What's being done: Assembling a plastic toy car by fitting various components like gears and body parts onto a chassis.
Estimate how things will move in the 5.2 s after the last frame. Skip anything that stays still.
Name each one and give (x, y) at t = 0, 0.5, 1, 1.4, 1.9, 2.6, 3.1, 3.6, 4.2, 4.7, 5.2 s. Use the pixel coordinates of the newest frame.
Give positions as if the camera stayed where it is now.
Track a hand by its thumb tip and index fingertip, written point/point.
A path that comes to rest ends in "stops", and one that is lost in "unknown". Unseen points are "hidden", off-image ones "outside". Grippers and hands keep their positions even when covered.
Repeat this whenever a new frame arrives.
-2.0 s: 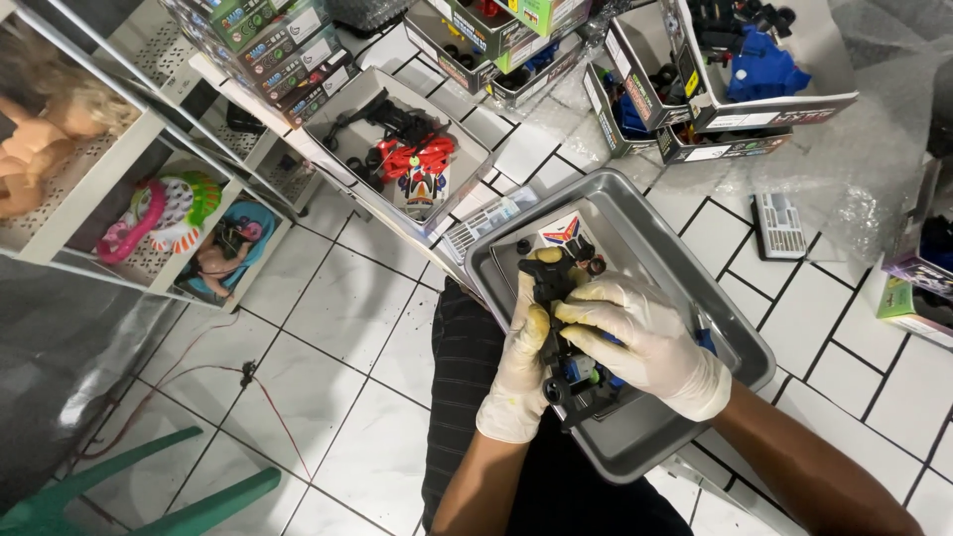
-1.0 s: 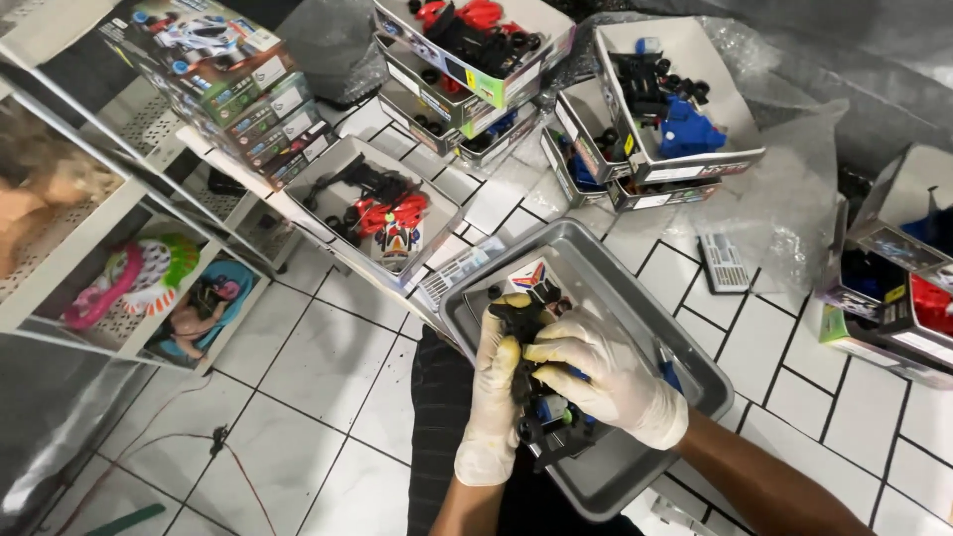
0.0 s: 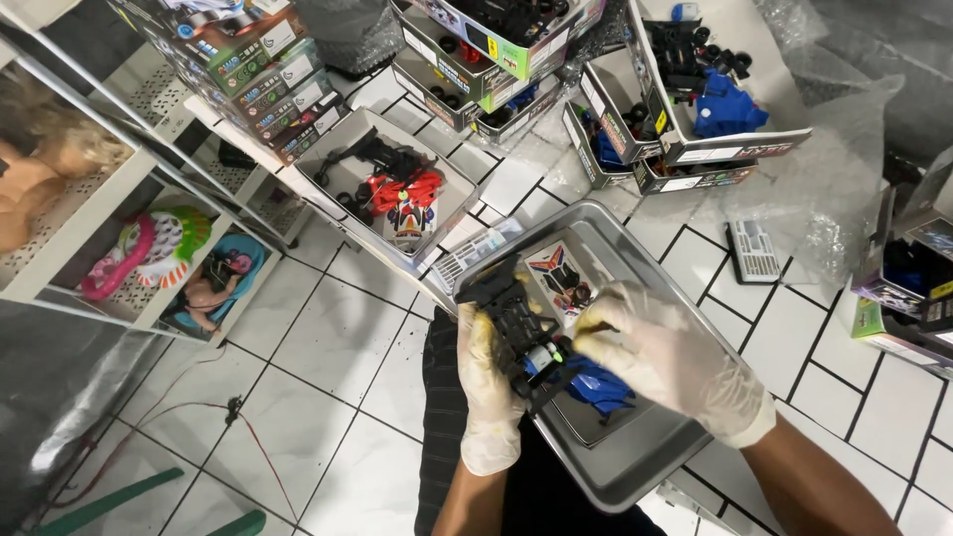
black toy car chassis: (521, 335) (511, 343) (509, 339) (473, 312) (499, 321) (506, 319) (511, 327) (515, 331) (521, 330) (537, 332) (546, 338)
left hand: (478, 315)/(485, 269) (496, 362)/(481, 313) (491, 362)/(474, 314) (433, 295)/(452, 286) (477, 305)/(479, 279) (471, 316)/(479, 293) (490, 306)/(502, 285) (492, 309)/(503, 304) (500, 312)/(512, 302) (517, 304)/(529, 290) (542, 304)/(542, 297)
right hand: (577, 338)/(583, 326) (541, 380)/(555, 336) (542, 370)/(569, 345) (559, 322)/(563, 301) (539, 343)/(534, 334) (567, 345)/(567, 329) (534, 358)/(531, 343) (528, 364)/(524, 351) (545, 357)/(545, 353) (563, 347)/(567, 347) (589, 368)/(562, 365)

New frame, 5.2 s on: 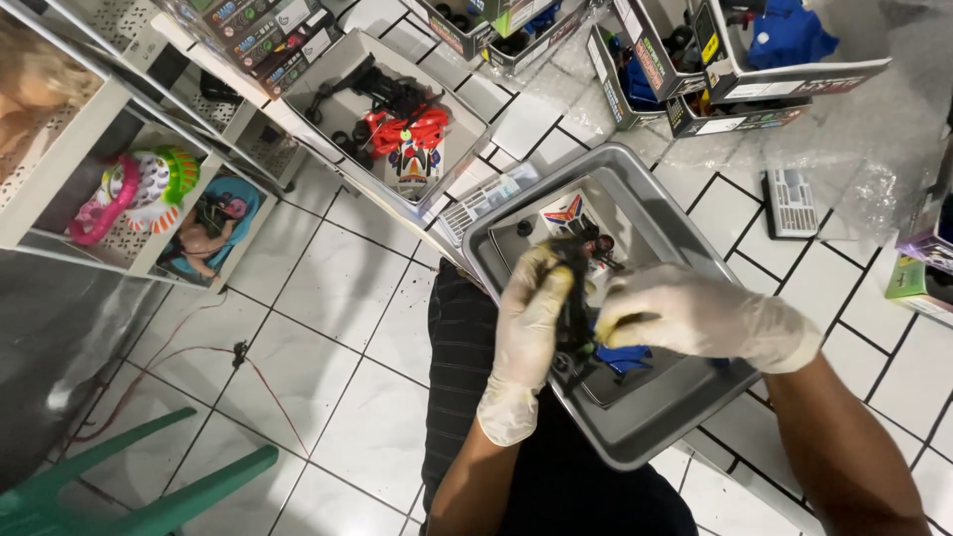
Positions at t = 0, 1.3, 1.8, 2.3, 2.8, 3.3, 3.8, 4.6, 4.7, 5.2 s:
black toy car chassis: (572, 302) (571, 243) (536, 239) (586, 241) (594, 236) (607, 273) (575, 246) (564, 264) (565, 264) (557, 256)
left hand: (570, 266)/(569, 258) (590, 275)/(577, 281) (556, 280)/(553, 276) (605, 300)/(592, 285) (576, 308)/(593, 284) (576, 281)/(567, 270) (567, 277)/(560, 284) (582, 301)/(552, 234) (583, 304)/(549, 233) (623, 313)/(598, 316)
right hand: (613, 334)/(584, 329) (625, 267)/(619, 245) (711, 216)/(689, 213) (609, 273)/(617, 247) (639, 269)/(610, 266) (628, 252)/(621, 233) (612, 295)/(615, 273) (620, 279)/(601, 257) (603, 294)/(584, 272) (643, 306)/(628, 301)

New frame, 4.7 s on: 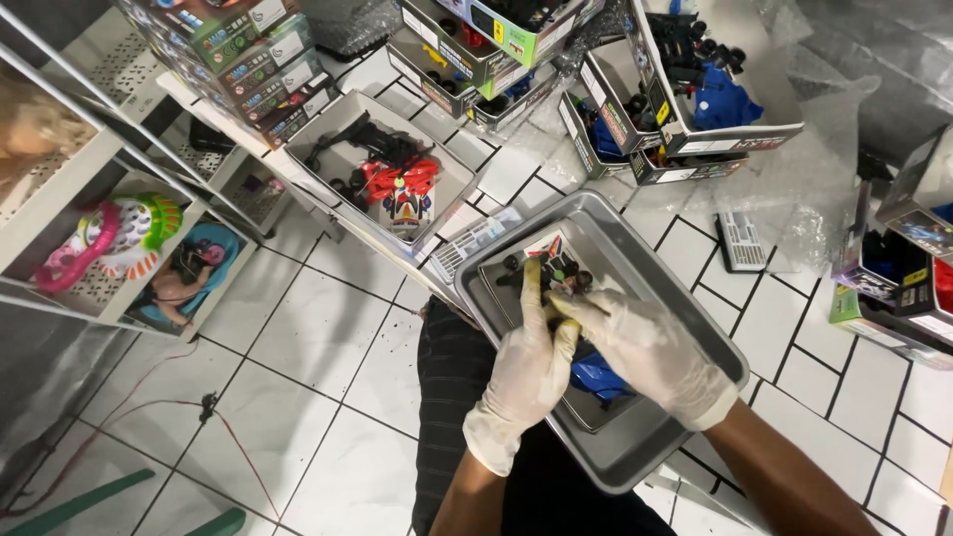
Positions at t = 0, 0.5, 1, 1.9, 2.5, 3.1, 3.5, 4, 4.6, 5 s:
small black plastic car part: hidden (586, 333) (543, 338) (552, 307) (561, 305) (588, 303) (614, 306) (618, 316) (603, 316) (604, 313)
left hand: (567, 329)/(533, 266) (603, 338)/(580, 342) (560, 341)/(545, 325) (550, 310)/(542, 308) (560, 308)/(552, 310) (592, 314)/(583, 306) (626, 333)/(606, 303) (624, 342)/(616, 321) (585, 325)/(580, 320) (586, 322)/(581, 317)
right hand: (583, 322)/(565, 303) (619, 334)/(606, 330) (616, 258)/(592, 253) (557, 314)/(560, 302) (565, 306)/(570, 294) (595, 304)/(595, 289) (624, 283)/(619, 281) (632, 291)/(598, 275) (593, 322)/(598, 304) (593, 318)/(600, 304)

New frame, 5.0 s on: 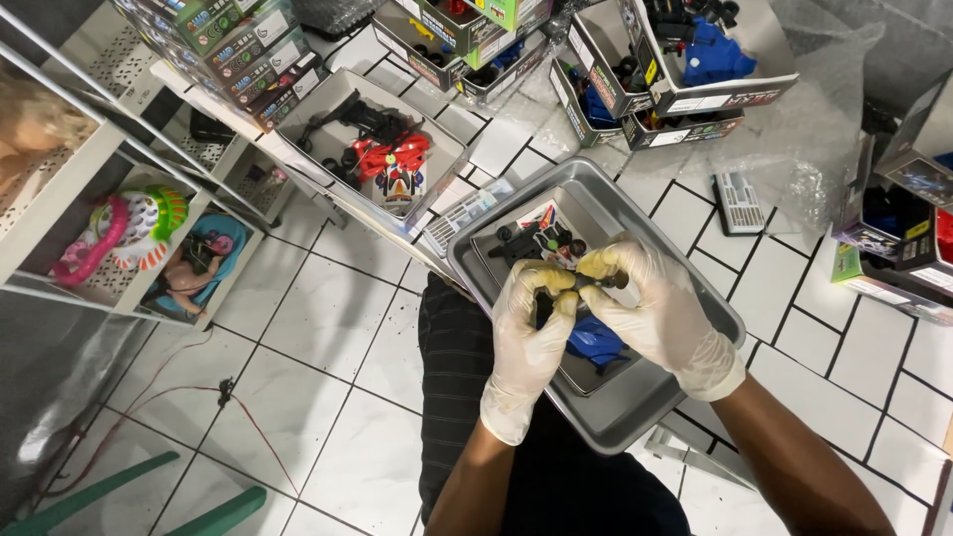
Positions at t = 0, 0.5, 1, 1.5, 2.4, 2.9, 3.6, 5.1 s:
black toy car chassis: (527, 253) (527, 253) (527, 253) (527, 253) (542, 263) (543, 259) (547, 249) (566, 310)
small black plastic car part: (593, 280) (587, 283) (597, 285) (566, 298) hidden hidden hidden hidden
left hand: (574, 289)/(569, 285) (569, 297)/(569, 287) (596, 296)/(584, 274) (579, 302)/(565, 293) (500, 269)/(489, 257) (523, 273)/(516, 241) (534, 292)/(521, 249) (584, 301)/(571, 271)
right hand: (583, 287)/(590, 272) (590, 287)/(590, 277) (609, 293)/(610, 271) (646, 277)/(584, 266) (568, 306)/(575, 277) (578, 309)/(576, 293) (584, 285)/(595, 235) (569, 295)/(570, 268)

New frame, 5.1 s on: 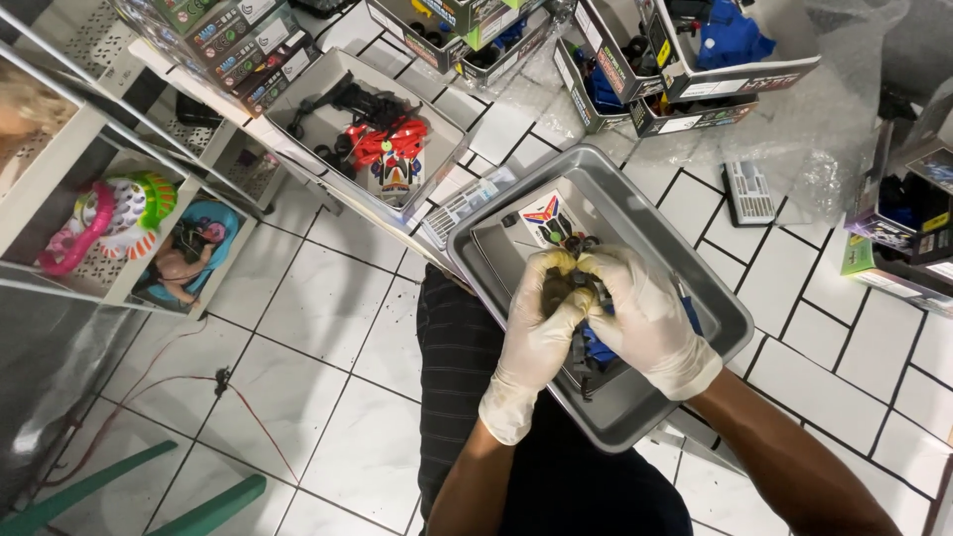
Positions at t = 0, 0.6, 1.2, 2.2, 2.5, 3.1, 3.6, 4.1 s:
black toy car chassis: (575, 305) (576, 307) (577, 299) (573, 289) (575, 288) (554, 276) (566, 280) (563, 275)
left hand: (593, 295)/(580, 264) (580, 292)/(570, 261) (573, 289)/(561, 257) (581, 284)/(572, 256) (584, 287)/(575, 260) (542, 270)/(528, 242) (563, 273)/(548, 241) (559, 274)/(547, 243)
right hand: (578, 289)/(580, 262) (587, 277)/(582, 257) (583, 269)/(588, 249) (585, 276)/(580, 253) (591, 265)/(594, 250) (608, 263)/(611, 252) (572, 258)/(582, 253) (581, 254)/(588, 251)

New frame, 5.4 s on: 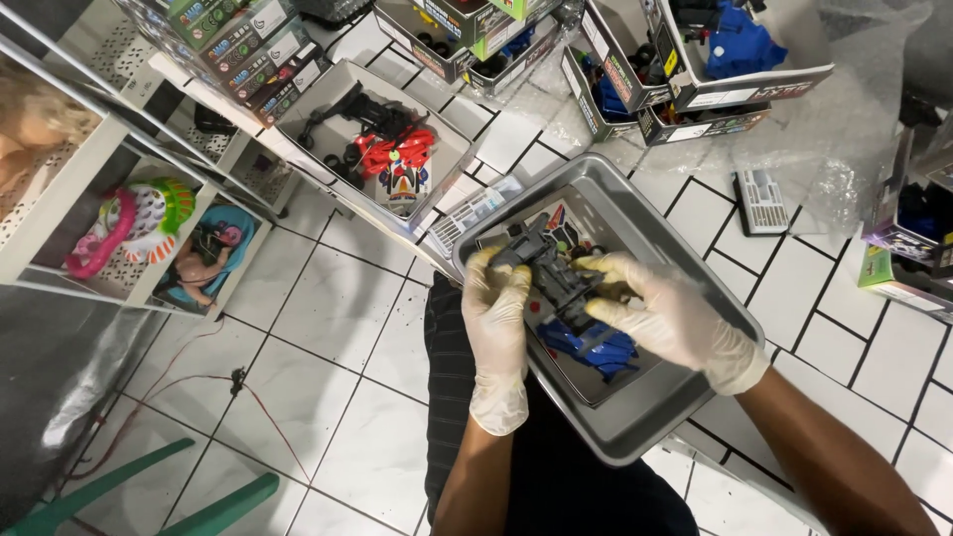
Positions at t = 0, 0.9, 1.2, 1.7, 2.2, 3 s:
black toy car chassis: (554, 277) (580, 261) (571, 250) (571, 250) (571, 250) (582, 222)
blue toy car body shell: (593, 345) (593, 345) (590, 334) (621, 296) (591, 329) (594, 321)
shallow cardboard kit box: (570, 299) (570, 299) (570, 299) (570, 299) (570, 299) (595, 262)
left hand: (527, 270)/(505, 253) (515, 278)/(512, 270) (546, 305)/(546, 290) (487, 273)/(485, 258) (495, 261)/(466, 238) (503, 263)/(473, 225)
right hand: (585, 303)/(587, 269) (615, 307)/(615, 290) (612, 348)/(612, 313) (645, 330)/(663, 308) (649, 298)/(649, 263) (687, 276)/(683, 245)

